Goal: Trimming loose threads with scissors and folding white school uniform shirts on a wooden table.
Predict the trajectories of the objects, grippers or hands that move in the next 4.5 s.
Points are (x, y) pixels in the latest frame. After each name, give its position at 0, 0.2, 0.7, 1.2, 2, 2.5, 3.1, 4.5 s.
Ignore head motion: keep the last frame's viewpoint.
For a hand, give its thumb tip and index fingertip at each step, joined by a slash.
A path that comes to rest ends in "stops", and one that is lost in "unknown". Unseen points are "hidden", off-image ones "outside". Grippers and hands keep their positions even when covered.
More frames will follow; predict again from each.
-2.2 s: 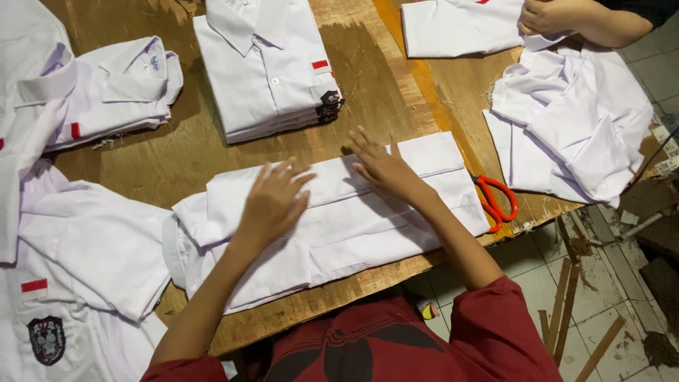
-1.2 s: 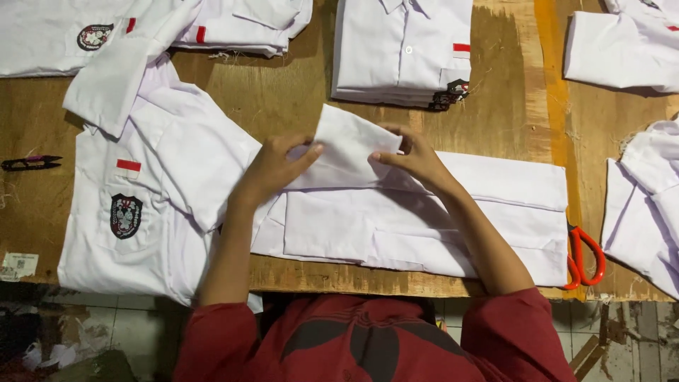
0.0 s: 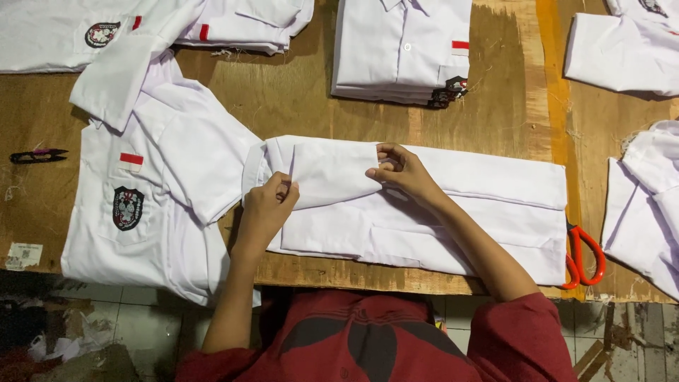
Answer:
white school uniform shirt: (405, 208) (407, 209) (406, 209) (409, 207) (412, 208) (428, 193) (423, 196) (421, 194)
left hand: (295, 186)/(292, 189) (295, 187)/(292, 185) (293, 171)/(291, 158) (303, 171)/(303, 164) (316, 146)/(305, 135) (311, 111)/(305, 128) (299, 127)/(304, 113) (293, 112)/(299, 109)
right hand: (370, 174)/(375, 151) (368, 174)/(375, 153) (368, 172)/(373, 157) (370, 168)/(367, 159) (463, 155)/(477, 145) (498, 140)/(523, 143) (307, 173)/(302, 145) (305, 183)/(297, 151)

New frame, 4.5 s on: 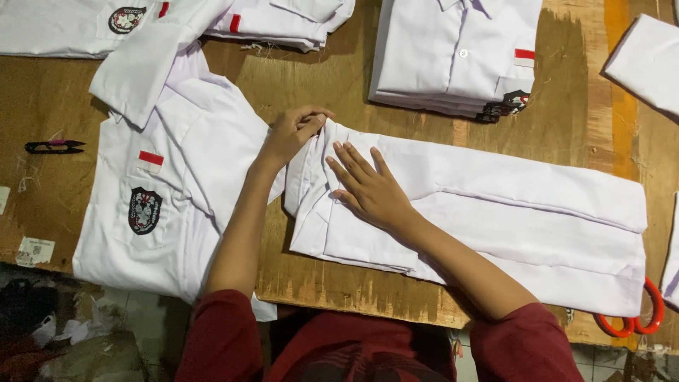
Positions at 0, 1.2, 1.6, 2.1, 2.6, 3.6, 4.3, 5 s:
white school uniform shirt: (462, 218) (463, 221) (464, 219) (460, 218) (454, 215) (451, 215) (435, 208) (434, 208)
left hand: (325, 117)/(331, 112) (328, 123)/(329, 111) (381, 163)/(387, 132) (380, 169)/(384, 135) (379, 167)/(383, 132) (444, 211)/(454, 179) (552, 247)/(556, 208) (550, 247)/(555, 208)
right hand: (333, 195)/(326, 159) (335, 192)/(327, 158) (370, 172)/(370, 140) (444, 186)/(446, 156) (572, 204)/(581, 180) (574, 234)/(584, 201) (631, 212)/(639, 227) (623, 218)/(635, 238)

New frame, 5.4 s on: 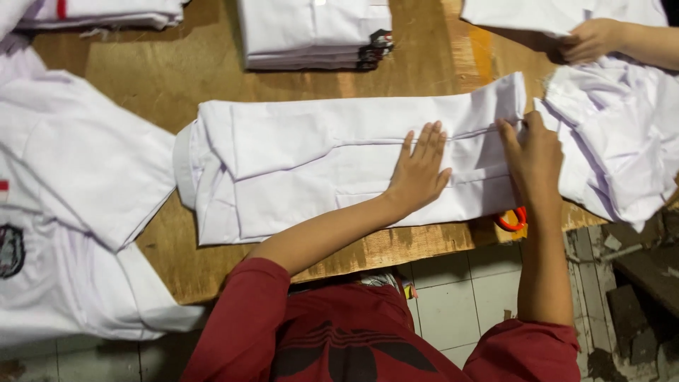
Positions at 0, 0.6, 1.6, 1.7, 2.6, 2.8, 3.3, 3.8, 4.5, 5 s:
white school uniform shirt: (355, 166) (332, 167) (323, 167) stops
left hand: (451, 169)/(444, 131) (411, 96)/(422, 106) (420, 106)/(409, 90) (421, 110)/(412, 103) (419, 92)/(415, 87) (443, 93)/(427, 95) (451, 98)/(444, 103) (451, 118)/(457, 104) (428, 163)/(448, 141) (427, 163)/(448, 141)
right hand: (500, 122)/(518, 122) (419, 138)/(436, 134) (424, 215)/(430, 181) (429, 208)/(429, 175) (392, 213)/(413, 176) (381, 221)/(410, 175) (381, 219)/(409, 177) (399, 211)/(408, 189) (459, 213)/(458, 213) (492, 217)/(505, 207)

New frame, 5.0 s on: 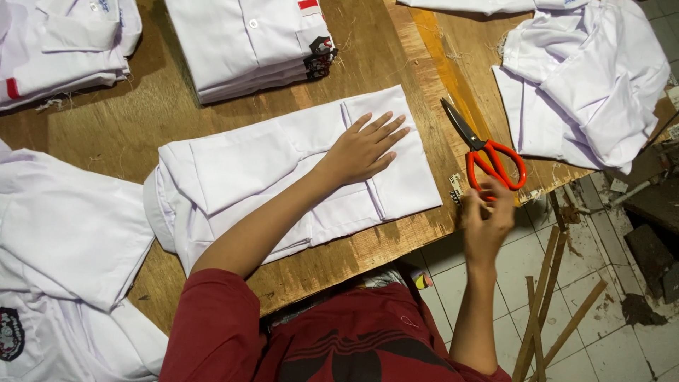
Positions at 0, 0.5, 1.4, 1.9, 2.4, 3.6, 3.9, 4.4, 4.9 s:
white school uniform shirt: (295, 178) (295, 178) (294, 177) (295, 176) (297, 178) (314, 163) (300, 164) (299, 166) (299, 180)
left hand: (395, 154)/(411, 129) (395, 153)/(412, 128) (395, 153)/(410, 128) (395, 153)/(410, 128) (393, 152)/(409, 125) (322, 136)/(342, 111) (258, 157)/(279, 144) (265, 188)/(272, 166) (273, 243)/(234, 224)
right hand: (471, 193)/(481, 181) (422, 219)/(410, 241) (441, 205)/(411, 208) (427, 205)/(407, 204) (417, 169)/(421, 179) (333, 108)/(343, 100) (272, 155)/(262, 135) (264, 124)/(275, 106) (293, 121)/(325, 119)

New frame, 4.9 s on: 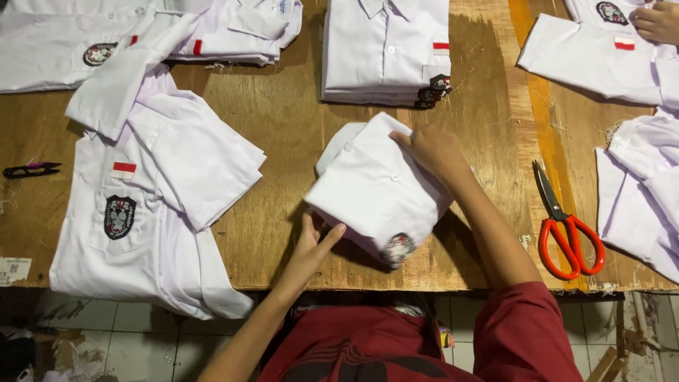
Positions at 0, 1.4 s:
white school uniform shirt: (380, 187) (377, 206)
left hand: (349, 226)/(315, 202) (338, 152)/(332, 156)
right hand: (391, 137)/(416, 145) (427, 160)/(434, 175)

